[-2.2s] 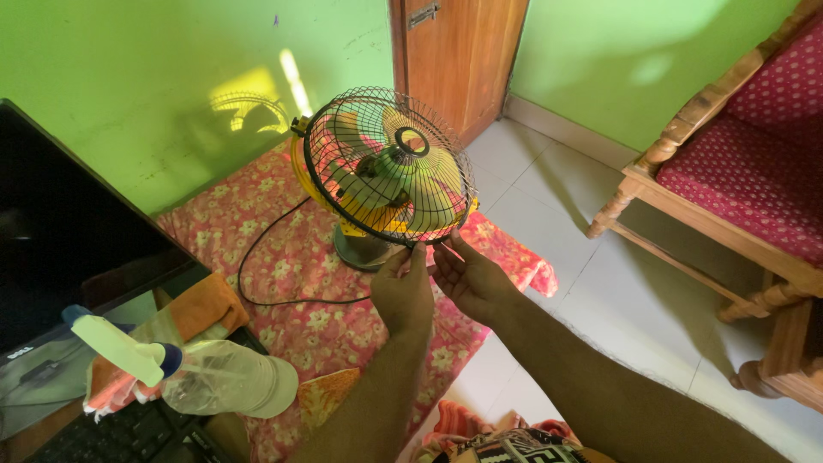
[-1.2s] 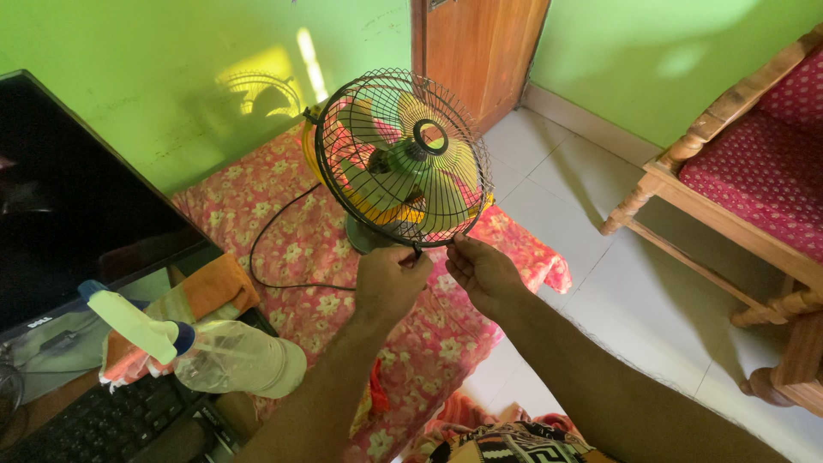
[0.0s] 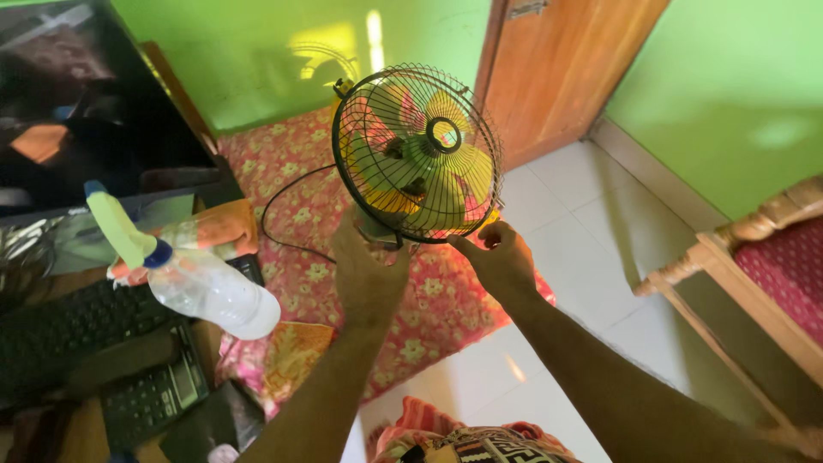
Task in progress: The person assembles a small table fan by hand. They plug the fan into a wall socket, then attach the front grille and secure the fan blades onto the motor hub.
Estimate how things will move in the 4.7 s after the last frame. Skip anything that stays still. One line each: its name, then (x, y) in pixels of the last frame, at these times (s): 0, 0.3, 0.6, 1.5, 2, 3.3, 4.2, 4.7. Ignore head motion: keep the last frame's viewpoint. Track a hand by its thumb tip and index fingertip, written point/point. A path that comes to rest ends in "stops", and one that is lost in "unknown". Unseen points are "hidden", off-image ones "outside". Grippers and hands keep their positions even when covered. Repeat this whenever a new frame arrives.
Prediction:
black wire front grille: (419, 152) (427, 151) (422, 151) (413, 125) (411, 128) (419, 125) (405, 139) (407, 128)
left hand: (411, 242)/(357, 206) (411, 237)/(367, 192) (404, 235)/(360, 195) (390, 214)/(371, 202) (388, 232)/(307, 183) (390, 226)/(347, 172) (387, 229)/(378, 233) (416, 188)/(383, 217)
right hand: (452, 243)/(481, 244) (474, 213)/(498, 188) (479, 161)/(501, 145) (458, 117)/(452, 122) (459, 119)/(450, 120) (465, 114)/(455, 114) (461, 103)/(445, 120) (454, 81)/(436, 96)

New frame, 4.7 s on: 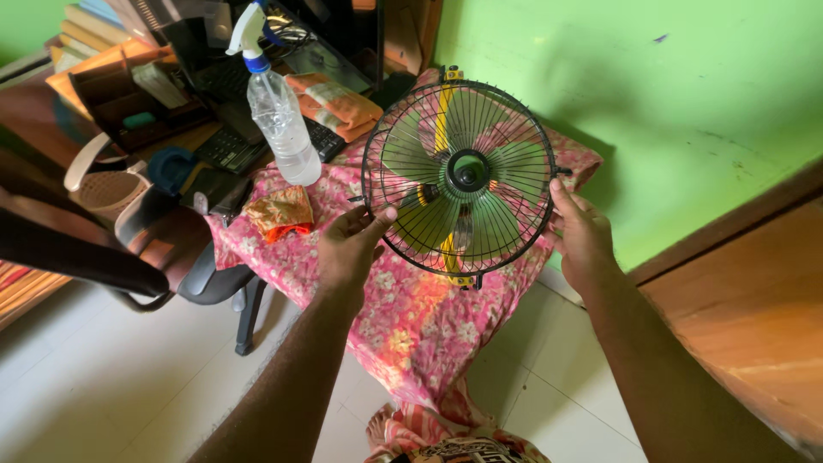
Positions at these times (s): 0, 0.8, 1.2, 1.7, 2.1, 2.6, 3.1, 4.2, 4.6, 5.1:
black wire front grille: (462, 176) (457, 168) (460, 169) (461, 176) (466, 194) (486, 225) (474, 262) (453, 375) (519, 294) (600, 218)
left hand: (389, 214)/(371, 211) (404, 217)/(373, 214) (405, 223)/(367, 215) (401, 233)/(368, 221) (402, 254)/(362, 238) (431, 302)/(386, 276) (392, 388)/(395, 352) outside (458, 389)/(431, 347) (508, 238)/(498, 221)
right hand: (558, 187)/(546, 187) (542, 178)/(545, 175) (545, 181)/(548, 169) (548, 186)/(553, 172) (558, 211)/(566, 195) (600, 207)/(579, 208) (598, 235)/(566, 204) (545, 309)/(514, 291) (622, 250)/(592, 235) (724, 195)/(674, 197)

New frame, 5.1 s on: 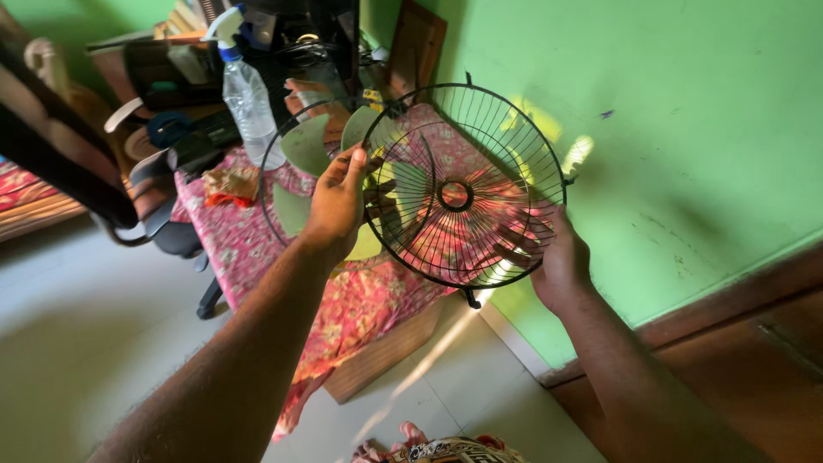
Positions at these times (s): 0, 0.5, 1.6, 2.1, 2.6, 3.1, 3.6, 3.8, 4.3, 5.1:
black wire front grille: (460, 189) (537, 140) (495, 121) (489, 132) stops
small table fan with green blades: (347, 183) (347, 183) (379, 141) (388, 157) (393, 152) (386, 162) (378, 158) (384, 162) (389, 158) (386, 155)
left hand: (359, 154)/(371, 151) (359, 87)/(358, 87) (368, 95)/(317, 78) (324, 108)/(290, 135) (305, 124)/(324, 135) (291, 152)/(315, 157) (299, 161)/(316, 167) (313, 169)/(326, 178) (323, 170)/(331, 185) (335, 170)/(340, 185)
right hand: (561, 206)/(530, 200) (603, 192)/(587, 187) (500, 158)/(522, 152) (522, 133)/(520, 143) (471, 110)/(457, 110) (458, 107)/(442, 111) (443, 111)/(453, 102) (430, 118)/(447, 97) (465, 118)/(451, 123) (386, 143)/(392, 116)

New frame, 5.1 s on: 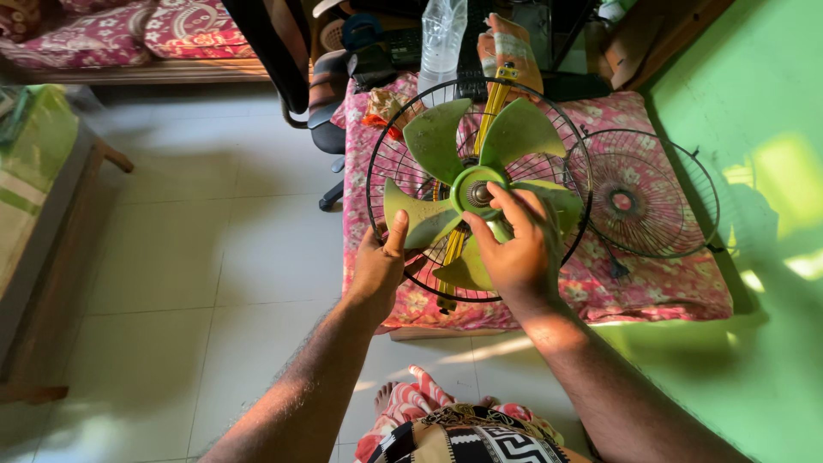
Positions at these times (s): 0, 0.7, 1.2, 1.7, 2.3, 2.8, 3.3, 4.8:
left hand: (401, 213)/(406, 221) (436, 180)/(362, 123) (445, 184)/(367, 144) (444, 186)/(371, 141) (445, 190)/(370, 143) (446, 191)/(369, 143) (437, 191)/(379, 149) (434, 189)/(380, 156)
right hand: (469, 216)/(489, 187) (462, 214)/(480, 191) (473, 220)/(467, 189) (460, 211)/(480, 191) (456, 212)/(479, 194) (459, 216)/(481, 196) (465, 210)/(481, 190) (454, 207)/(482, 197)

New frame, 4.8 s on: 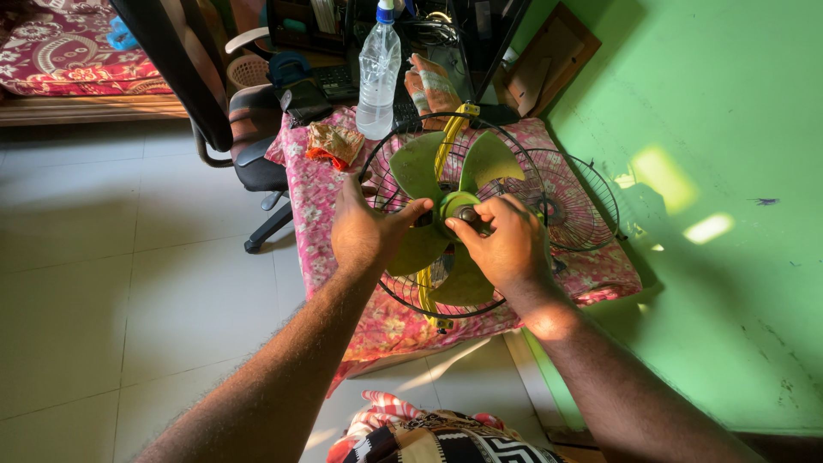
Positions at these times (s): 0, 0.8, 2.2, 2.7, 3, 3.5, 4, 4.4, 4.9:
left hand: (427, 208)/(366, 182) (430, 207)/(357, 180) (429, 207)/(356, 179) (429, 209)/(353, 180) (399, 196)/(361, 183) (330, 189)/(376, 186) (342, 185)/(380, 196) (364, 197)/(375, 200) (425, 239)/(356, 221)
right hand: (450, 223)/(475, 210) (456, 225)/(474, 206) (455, 222)/(475, 206) (455, 228)/(476, 198) (456, 225)/(467, 201) (457, 223)/(470, 197) (449, 218)/(468, 190) (461, 220)/(467, 184) (459, 220)/(461, 187)

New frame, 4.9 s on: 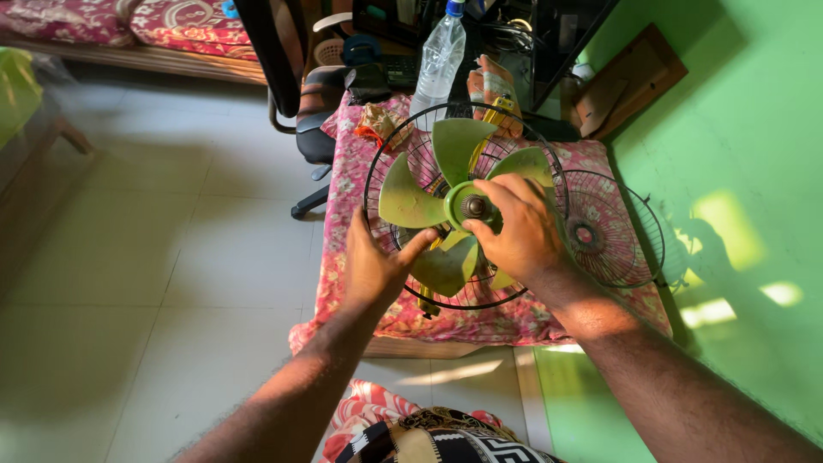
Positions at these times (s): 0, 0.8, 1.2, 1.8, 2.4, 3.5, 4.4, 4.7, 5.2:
small table fan with green blades: (467, 206) (472, 203) (478, 203) (480, 201) (484, 200) (480, 199) (483, 200) (479, 203) (476, 202)
dark blade hub nut: (475, 206) (476, 200) (480, 200) (483, 201) stops
left hand: (431, 233)/(374, 202) (472, 226)/(454, 190) (483, 231)/(460, 189) (485, 229)/(458, 188) (482, 224)/(462, 190) stops
right hand: (469, 223)/(477, 191) (471, 212)/(479, 188) (475, 210)/(491, 190) (481, 214)/(486, 183) (490, 215)/(479, 182) (488, 216)/(487, 185) (482, 208)/(502, 188) (483, 211)/(489, 190) (477, 212)/(496, 198)

